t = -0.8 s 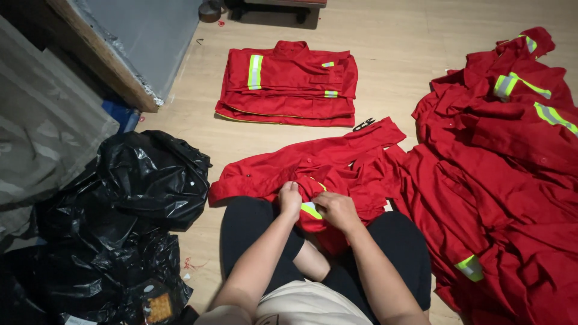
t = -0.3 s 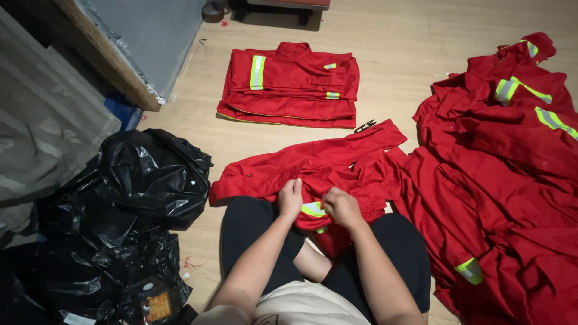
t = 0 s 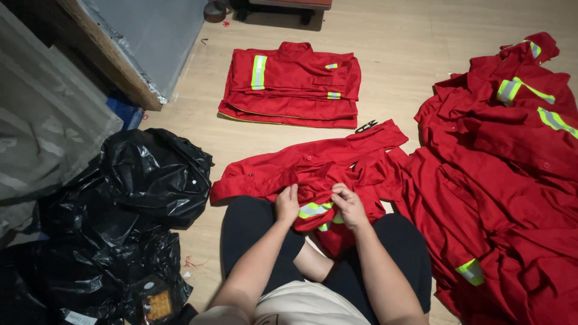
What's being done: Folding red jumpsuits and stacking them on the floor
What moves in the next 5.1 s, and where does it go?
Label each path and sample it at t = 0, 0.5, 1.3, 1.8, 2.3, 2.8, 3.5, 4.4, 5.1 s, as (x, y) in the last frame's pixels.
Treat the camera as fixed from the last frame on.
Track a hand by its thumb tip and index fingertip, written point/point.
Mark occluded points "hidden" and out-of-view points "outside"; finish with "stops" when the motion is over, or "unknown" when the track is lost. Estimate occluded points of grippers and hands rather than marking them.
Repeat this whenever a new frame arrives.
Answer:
left hand: (295, 185)/(296, 194) (317, 193)/(317, 185) (313, 197)/(312, 192) (302, 183)/(295, 176) (325, 212)/(311, 175) (311, 212)/(291, 173) (318, 197)/(317, 185) (294, 174)/(298, 175) (290, 179)/(292, 181)
right hand: (331, 195)/(330, 194) (325, 196)/(325, 193) (322, 202)/(327, 196) (328, 196)/(329, 195) (327, 188)/(328, 194) (345, 178)/(339, 177) (334, 182)/(333, 180) (319, 197)/(320, 198) (318, 201)/(316, 198)

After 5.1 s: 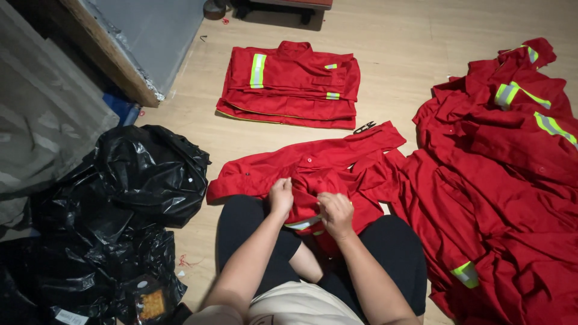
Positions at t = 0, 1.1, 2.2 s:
left hand: (290, 178)/(292, 181) (307, 193)/(308, 190) (287, 202)/(293, 189)
right hand: (319, 201)/(317, 198) (323, 196)/(321, 193) (332, 200)/(333, 202)

